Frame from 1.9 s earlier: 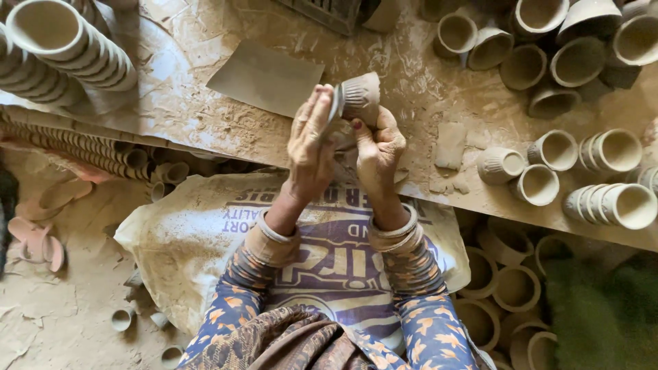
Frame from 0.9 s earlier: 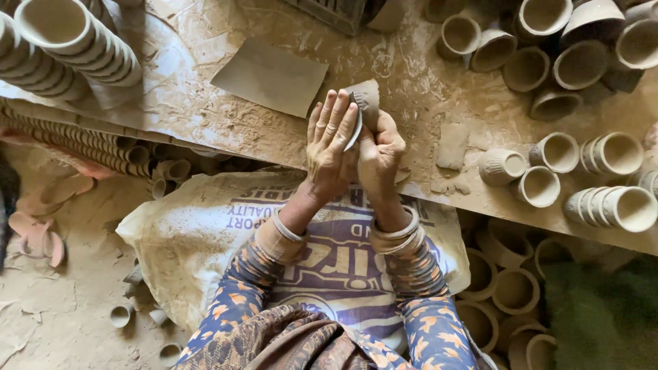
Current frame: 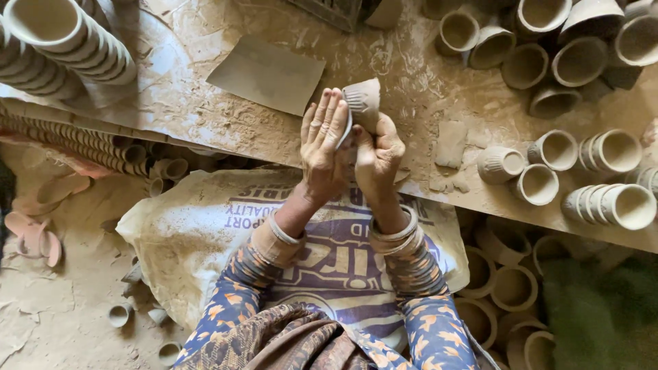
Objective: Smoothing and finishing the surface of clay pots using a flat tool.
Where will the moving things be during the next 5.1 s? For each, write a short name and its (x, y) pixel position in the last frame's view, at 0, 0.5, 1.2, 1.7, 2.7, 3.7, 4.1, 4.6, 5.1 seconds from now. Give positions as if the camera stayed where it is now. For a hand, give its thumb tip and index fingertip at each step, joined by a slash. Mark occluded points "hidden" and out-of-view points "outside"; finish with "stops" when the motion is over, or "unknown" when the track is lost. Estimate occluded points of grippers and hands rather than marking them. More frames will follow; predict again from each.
small ribbed clay cup: (362, 102) (371, 101) (378, 97) (382, 99) (488, 127) (489, 135) (449, 143) (487, 133) (468, 144)
dark folded sandpaper: (345, 127) (298, 110) (364, 127) (367, 134) (297, 100) (300, 97) (296, 95) (296, 92) (306, 100)
left hand: (345, 133)/(340, 99) (287, 118)/(283, 74) (365, 134)/(367, 103) (370, 139)/(371, 109) (278, 91)/(291, 111) (283, 91)/(294, 87) (281, 88)/(292, 93) (282, 85)/(292, 100) (293, 93)/(301, 94)
right hand: (361, 127)/(361, 110) (400, 107)/(387, 96) (394, 109)/(386, 100) (399, 110)/(386, 101) (496, 278)/(504, 133) (494, 334)/(515, 159) (520, 220)/(476, 169) (524, 332)/(501, 231) outside/(445, 315)

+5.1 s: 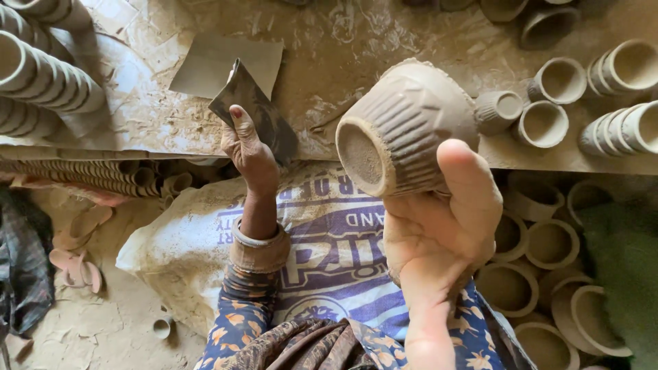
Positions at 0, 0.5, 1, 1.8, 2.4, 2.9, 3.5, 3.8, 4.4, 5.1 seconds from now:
small ribbed clay cup: (406, 128) (413, 122) (356, 137) (317, 66) (263, 84) (274, 72) (247, 99) (259, 113) (301, 92) (307, 71)
dark folded sandpaper: (255, 110) (252, 108) (248, 109) (239, 119) (247, 107) (238, 106) (214, 91) (227, 97) (232, 103) (277, 99)
left hand: (236, 109)/(249, 104) (230, 107)/(246, 103) (229, 107)/(239, 92) (225, 121)/(220, 95) (237, 107)/(246, 82) (227, 104)/(230, 78) (235, 115)/(214, 76) (234, 116)/(221, 76) (193, 109)/(198, 64) (277, 122)/(259, 81)
right hand: outside/(408, 333) (450, 337)/(440, 291) unknown

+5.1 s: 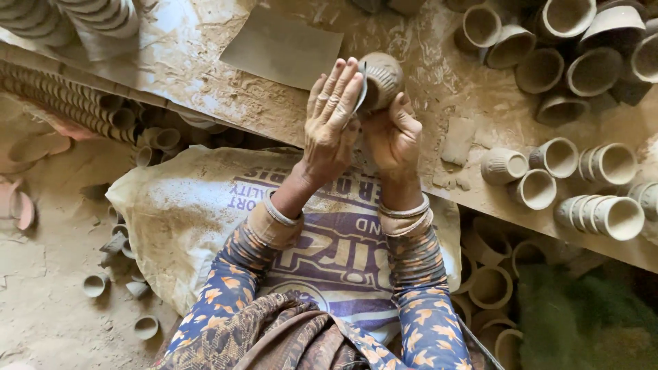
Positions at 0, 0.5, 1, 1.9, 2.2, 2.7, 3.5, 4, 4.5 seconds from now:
small ribbed clay cup: (379, 80) (377, 81) (380, 78) (380, 88) (377, 91) (374, 87) (382, 87) (388, 91) (403, 88)
dark folded sandpaper: (361, 92) (340, 75) (363, 111) (358, 97) (354, 90) (322, 63) (366, 105) (283, 69) (299, 80)
left hand: (350, 112)/(353, 70) (334, 104)/(336, 64) (374, 123)/(376, 90) (363, 113)/(363, 80) (354, 97)/(352, 68) (319, 89)/(319, 57) (365, 115)/(370, 85) (293, 78)/(295, 46) (300, 82)/(299, 49)
right hand: (406, 95)/(387, 73) (401, 94)/(383, 74) (400, 97)/(383, 81) (387, 104)/(380, 96) (386, 104)/(380, 94) (406, 94)/(386, 77) (398, 97)/(388, 88) (415, 95)/(393, 78) (418, 94)/(405, 81)

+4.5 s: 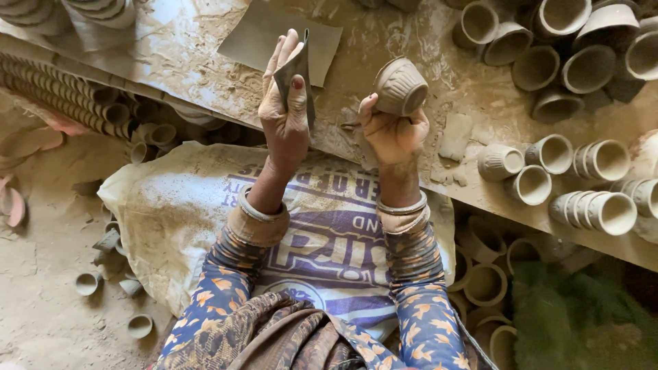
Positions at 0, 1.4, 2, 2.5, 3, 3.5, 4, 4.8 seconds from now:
small ribbed clay cup: (401, 86) (374, 80) (370, 89) (349, 92) (386, 97) (409, 113) (397, 110) (383, 139)
dark folded sandpaper: (297, 78) (309, 87) (360, 87) (326, 101) (338, 103) (325, 100) (300, 129) (338, 151)
left hand: (298, 80)/(298, 46) (292, 80)/(312, 71) (339, 102)/(344, 65) (303, 71)/(335, 61) (315, 81)/(343, 68) (299, 79)/(331, 52) (265, 109)/(305, 76) (364, 227)/(409, 210)
right hand: (416, 93)/(403, 80) (370, 118)/(380, 89) (351, 111)/(349, 96) (377, 94)/(373, 70) (384, 94)/(386, 77) (440, 99)/(402, 92) (432, 104)/(404, 89) (403, 122)/(379, 114)

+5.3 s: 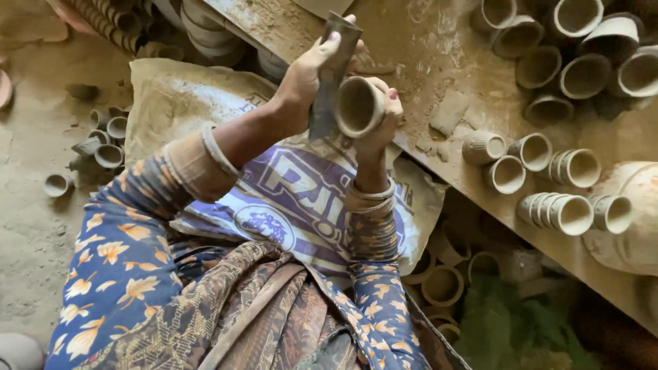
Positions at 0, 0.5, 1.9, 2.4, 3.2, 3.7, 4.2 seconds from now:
small ribbed clay cup: (361, 107) hidden hidden (336, 111) hidden hidden (326, 119)
dark folded sandpaper: (332, 80) (304, 90) (290, 103) (312, 96) (281, 100) (317, 150) (305, 138)
left hand: (335, 50)/(334, 5) (349, 173)/(384, 173) (370, 167)/(387, 135) (320, 32)/(359, 54) (364, 155)/(389, 145) (349, 84)/(349, 52) (342, 63)/(359, 58)
right hand: (389, 86)/(359, 76) (344, 92)/(356, 78) (341, 97)/(329, 96) (363, 91)/(344, 80) (382, 95)/(349, 89) (349, 94)/(336, 87) (339, 94)/(337, 95)

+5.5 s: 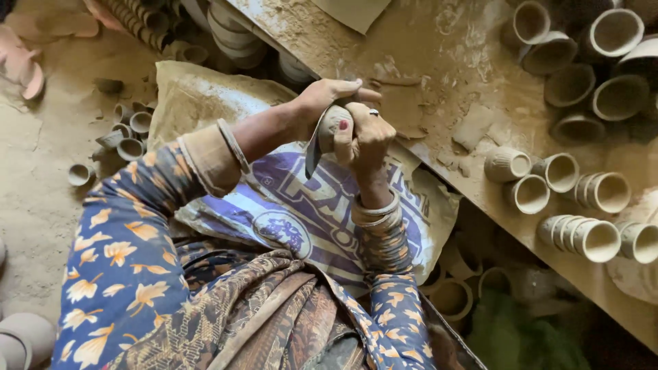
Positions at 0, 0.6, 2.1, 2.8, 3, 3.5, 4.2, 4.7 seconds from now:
small ribbed clay cup: (335, 129) (326, 132) hidden hidden hidden hidden (388, 110) hidden
dark folded sandpaper: (315, 144) (305, 149) hidden (284, 118) (347, 121) (292, 156) (288, 114) (288, 105)
left hand: (353, 71)/(374, 65) (344, 66)/(366, 65) (366, 171)/(385, 153) (330, 197)/(354, 186) (359, 138)/(377, 116) (362, 202)/(392, 196) (293, 36)/(312, 16) (367, 161)/(390, 137)
right hand: (352, 111)/(350, 103) (342, 115)/(340, 102) (364, 105)/(348, 97) (355, 123)/(344, 110) (353, 110)/(344, 108) (359, 123)/(350, 115) (389, 105)/(366, 86) (374, 121)/(353, 114)

